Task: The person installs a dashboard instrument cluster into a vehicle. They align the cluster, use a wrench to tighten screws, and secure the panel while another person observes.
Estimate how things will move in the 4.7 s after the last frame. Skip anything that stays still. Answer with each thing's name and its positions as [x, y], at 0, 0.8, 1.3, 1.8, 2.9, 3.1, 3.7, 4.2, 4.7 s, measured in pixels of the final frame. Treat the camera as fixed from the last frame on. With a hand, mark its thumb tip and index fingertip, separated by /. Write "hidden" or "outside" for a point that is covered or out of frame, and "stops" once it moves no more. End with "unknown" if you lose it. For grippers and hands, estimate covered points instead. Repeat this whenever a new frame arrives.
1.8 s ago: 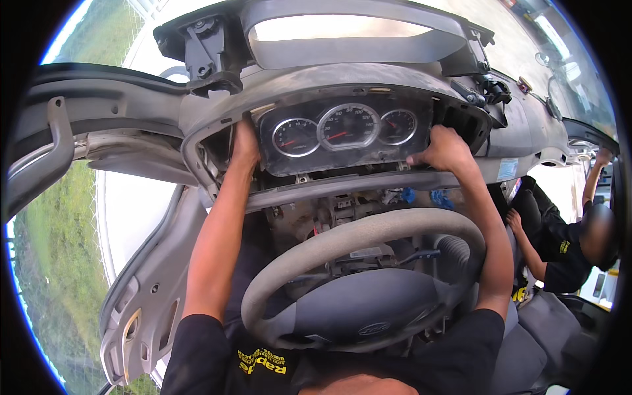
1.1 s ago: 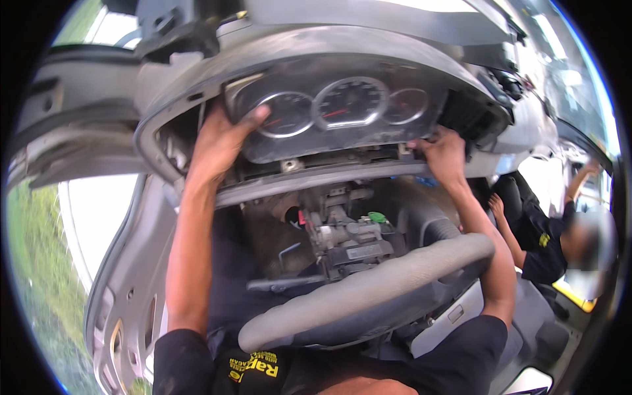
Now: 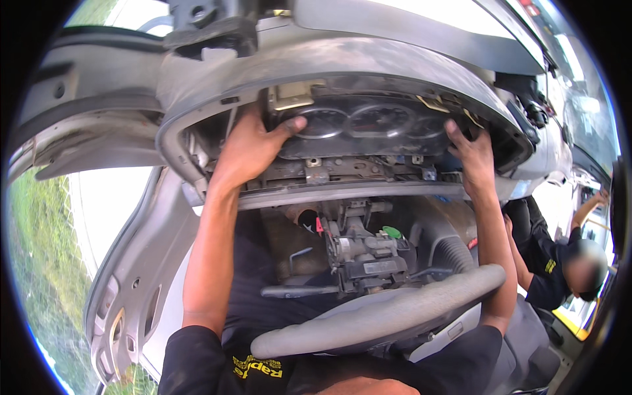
dashboard instrument cluster: [367, 126] [371, 133] [373, 138] [370, 119] [317, 70] [325, 71] [358, 115] [388, 133] [374, 140]
silver combination wrench: hidden hidden hidden hidden [419, 339] [419, 339] [415, 320] [485, 262] [375, 94]
left hand: [307, 117]/[281, 97] [303, 152]/[275, 116] [266, 115]/[273, 108] [270, 59]/[269, 65] [248, 35]/[254, 38] [245, 33]/[251, 36] [267, 78]/[279, 76] [273, 90]/[286, 89] [275, 109]/[282, 107]
right hand: [448, 121]/[459, 114] [479, 162]/[487, 126] [482, 169]/[486, 131] [465, 154]/[471, 113] [484, 312]/[490, 294] [453, 334]/[453, 329] [414, 321]/[424, 317] [511, 305]/[526, 267] [409, 120]/[407, 101]

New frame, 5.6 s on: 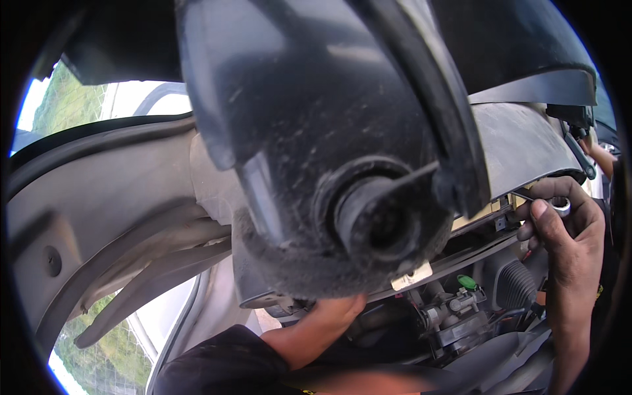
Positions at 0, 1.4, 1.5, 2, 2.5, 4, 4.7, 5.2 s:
dashboard instrument cluster: [476, 217] [461, 223] [465, 221] hidden hidden hidden [455, 224] [463, 204]
silver combination wrench: [533, 200] [512, 204] [519, 208] [523, 199] [445, 266] [526, 195] [500, 213] [394, 268]
left hand: [358, 218]/[355, 200] [323, 221]/[345, 206] [322, 217]/[344, 205] unknown
right hand: [538, 197]/[533, 197] [528, 213]/[520, 195] [527, 206]/[519, 196] [527, 191]/[521, 200] [457, 285]/[458, 251] [533, 187]/[525, 194] [513, 214]/[508, 210] [433, 278]/[435, 243]

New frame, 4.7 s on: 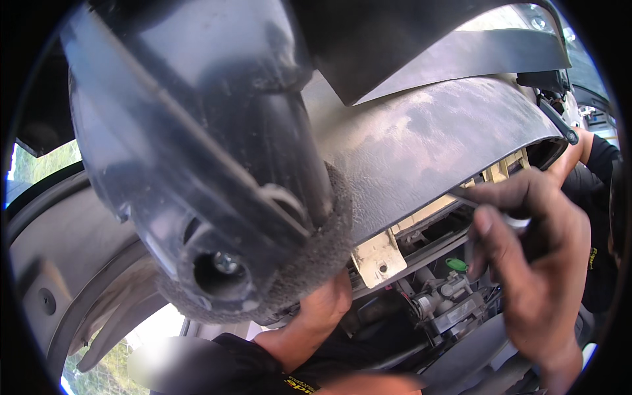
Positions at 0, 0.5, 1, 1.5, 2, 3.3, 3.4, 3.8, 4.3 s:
dashboard instrument cluster: [434, 213] [442, 192] [446, 203] [440, 201] [445, 195] [407, 158] [417, 153] hidden hidden
silver combination wrench: [472, 200] [375, 275] [521, 207] [499, 189] [460, 247] [465, 164] [479, 143] [448, 130] [442, 131]
left hand: [315, 237]/[317, 212] [307, 217]/[321, 202] [308, 222]/[318, 201] [307, 216]/[316, 199] [302, 220]/[315, 201] [306, 129]/[314, 128] [326, 124]/[334, 125] unknown
right hand: [489, 199]/[484, 194] [406, 276]/[399, 241] [542, 198]/[535, 190] [512, 179]/[502, 182] [438, 248]/[443, 220] [460, 170]/[458, 157] [469, 158]/[469, 144] [449, 133]/[445, 129] [458, 124]/[457, 124]

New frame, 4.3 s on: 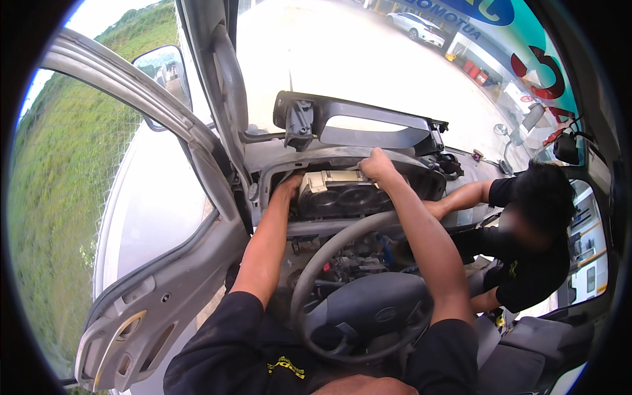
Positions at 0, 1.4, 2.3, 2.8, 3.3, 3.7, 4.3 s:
silver combination wrench: [357, 168] [358, 166] [348, 164] [324, 164] [316, 161] [319, 162] [330, 167]
right hand: [362, 164]/[365, 167] [361, 160]/[362, 169] [351, 161]/[354, 160] [326, 164]/[329, 163] [323, 166]/[326, 159] [325, 157]/[326, 156] [335, 169]/[335, 164]

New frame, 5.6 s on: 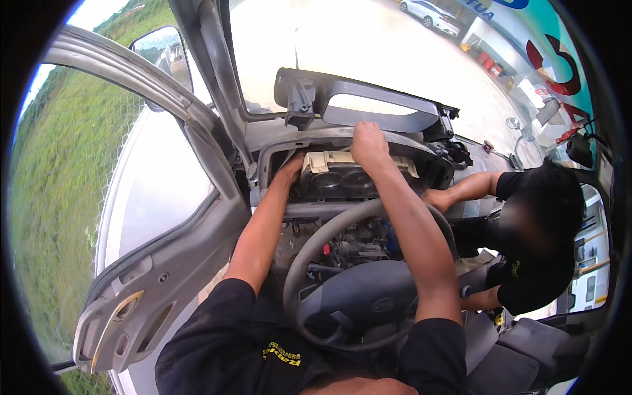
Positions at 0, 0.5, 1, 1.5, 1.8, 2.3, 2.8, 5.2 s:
silver combination wrench: [349, 148] [337, 143] [297, 146] [336, 144] [335, 146] [344, 146] [362, 149] [309, 142]
right hand: [358, 146]/[359, 138] [340, 144]/[342, 142] [307, 146]/[306, 140] [342, 142]/[350, 136] [346, 142]/[352, 135] [356, 141]/[359, 137] [377, 144]/[376, 136] [312, 146]/[313, 141]

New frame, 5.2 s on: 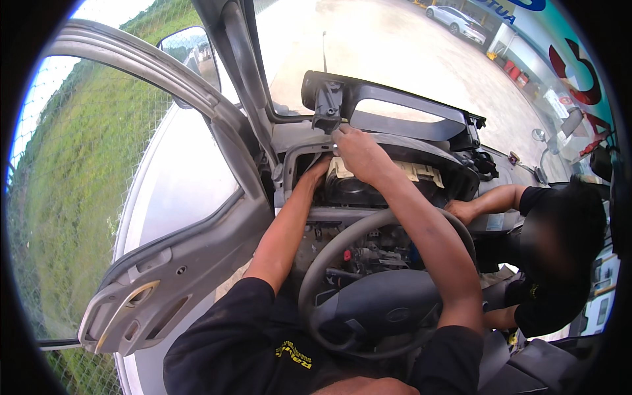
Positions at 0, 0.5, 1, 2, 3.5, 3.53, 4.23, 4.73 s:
silver combination wrench: [335, 146] [355, 143] [375, 150] [384, 152] [324, 149] [325, 148] [360, 150] [372, 153]
right hand: [337, 150]/[338, 145] [353, 141]/[362, 134] [374, 149]/[382, 144] [392, 149]/[400, 149] [331, 149]/[338, 143] [327, 149]/[331, 143] [368, 145]/[379, 144] [377, 149]/[386, 146]

